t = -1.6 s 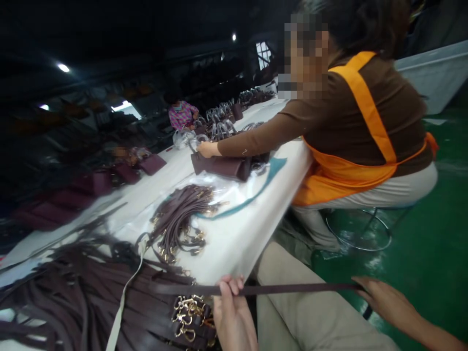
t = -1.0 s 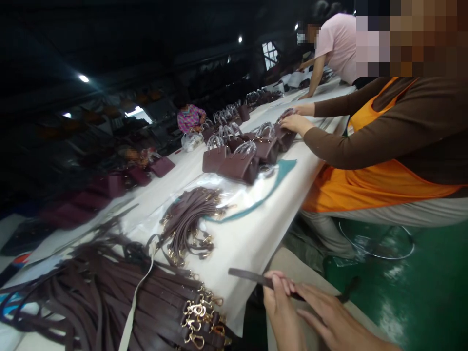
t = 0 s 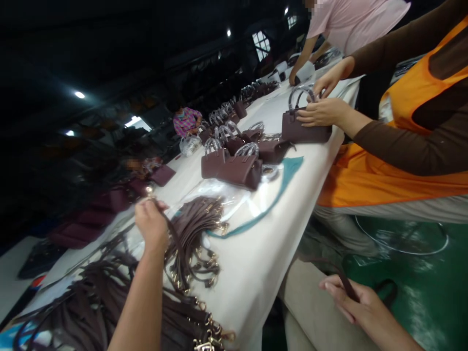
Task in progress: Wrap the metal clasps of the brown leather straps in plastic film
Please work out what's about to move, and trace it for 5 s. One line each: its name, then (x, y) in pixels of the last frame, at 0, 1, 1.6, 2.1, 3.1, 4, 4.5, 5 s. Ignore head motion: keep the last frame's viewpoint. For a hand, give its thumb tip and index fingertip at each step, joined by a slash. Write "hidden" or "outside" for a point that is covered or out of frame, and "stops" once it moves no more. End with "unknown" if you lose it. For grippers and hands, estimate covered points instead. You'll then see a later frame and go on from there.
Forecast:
long brown leather strap: (352, 295) (341, 327) (312, 314) (417, 334) outside (353, 350) outside outside
short brown strap with buckle: (172, 232) (237, 285) (251, 304) (308, 315) outside outside outside outside
left hand: (151, 201)/(157, 199) (169, 250)/(167, 249) (203, 268)/(201, 264) (246, 280)/(240, 257) outside outside/(288, 330) (271, 342)/(275, 320) (276, 331)/(276, 315)
right hand: (325, 280)/(319, 288) outside/(297, 301) (310, 347)/(302, 337) outside outside outside outside outside

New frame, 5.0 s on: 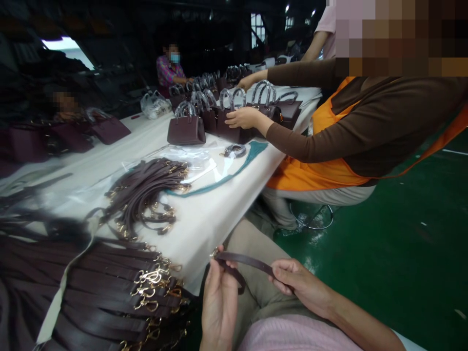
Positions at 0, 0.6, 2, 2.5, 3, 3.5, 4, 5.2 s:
long brown leather strap: (262, 266) (267, 263) (264, 250) (262, 246) (258, 264) (268, 262) (292, 234) (289, 238)
short brown strap with buckle: (235, 276) (252, 274) (258, 272) (253, 279) (247, 282) (240, 285) (234, 289) (235, 290)
left hand: (217, 260)/(219, 248) (259, 266)/(255, 253) (235, 247)/(239, 243) (239, 253)/(241, 258) (262, 264)/(264, 261) (269, 261)/(269, 257) (270, 248)/(271, 250) (274, 247)/(272, 243)
right hand: (273, 266)/(270, 283) (265, 255)/(266, 271) (278, 248)/(274, 249) (272, 241)/(271, 242) (261, 271)/(258, 260) (271, 262)/(260, 253) (290, 228)/(284, 234) (288, 231)/(284, 237)

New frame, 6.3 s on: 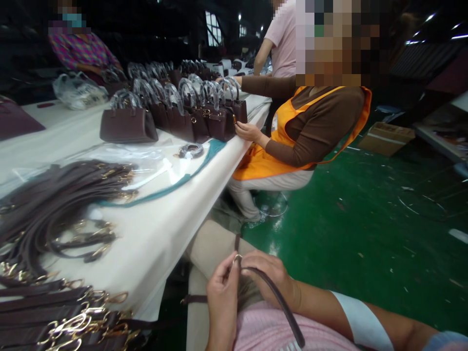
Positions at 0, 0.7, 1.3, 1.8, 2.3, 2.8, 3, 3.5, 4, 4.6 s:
long brown leather strap: (262, 277) (253, 292) (239, 276) (233, 274) (232, 268) (248, 261) (245, 257) (234, 272) (242, 268) (238, 276)
short brown strap with buckle: (200, 299) (202, 305) (208, 300) (212, 297) (214, 276) (218, 284) (206, 287) (211, 287) (221, 279) (224, 284)
left hand: (238, 259)/(236, 253) (240, 264)/(238, 252) (234, 281)/(230, 265) (212, 298)/(216, 295) (208, 284)/(210, 278) (201, 289)/(202, 308) (185, 295)/(185, 312) (196, 295)/(195, 284) (225, 281)/(226, 275) (233, 283)/(233, 274)
right hand: (246, 271)/(240, 269) (247, 276)/(239, 276) (251, 270)/(242, 265) (248, 262)/(242, 261) (229, 274)/(222, 267) (225, 288)/(220, 280) (230, 293)/(221, 280) (237, 274)/(228, 268) (235, 276)/(232, 272) (238, 274)/(238, 276)

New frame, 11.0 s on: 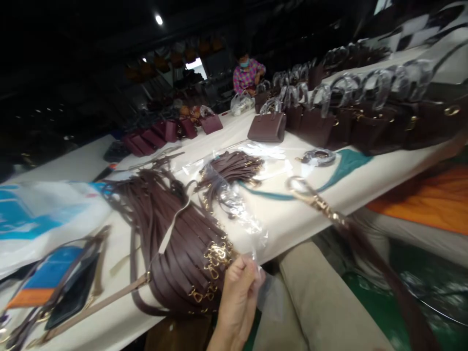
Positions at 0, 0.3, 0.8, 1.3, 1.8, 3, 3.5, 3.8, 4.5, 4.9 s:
long brown leather strap: hidden hidden hidden (309, 282) (321, 289) hidden hidden hidden outside outside
short brown strap with buckle: hidden hidden hidden (288, 261) (301, 269) hidden hidden hidden (333, 319) (334, 322)
clear plastic film piece: (262, 268) (260, 257) (276, 275) (280, 281) (293, 293) (296, 300) (276, 300) (279, 302) (278, 278) (282, 278)
left hand: (252, 259)/(252, 275) (256, 265)/(257, 281) (278, 264)/(274, 281) (286, 280)/(290, 294) (296, 291)/(303, 289) (321, 316)/(316, 304) (314, 328)/(303, 322) (281, 292)/(280, 296) (274, 266)/(277, 271) (281, 269)/(284, 273)

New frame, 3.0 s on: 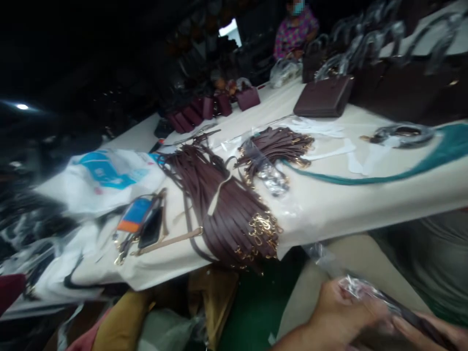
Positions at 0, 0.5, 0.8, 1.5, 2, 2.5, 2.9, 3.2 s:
long brown leather strap: hidden hidden hidden outside outside outside (438, 329) (424, 333)
short brown strap with buckle: hidden hidden hidden (404, 311) (409, 314) (398, 311) (393, 292) (391, 305)
clear plastic film piece: (351, 283) (325, 277) (328, 278) (326, 258) (331, 259) (333, 264) (334, 263) (342, 268)
left hand: (389, 304)/(374, 292) (378, 312)/(355, 303) (335, 271)/(328, 274) (321, 247)/(326, 252) (330, 251)/(334, 255) (329, 251)/(333, 256) (348, 263)/(349, 268) (367, 277)/(362, 284)

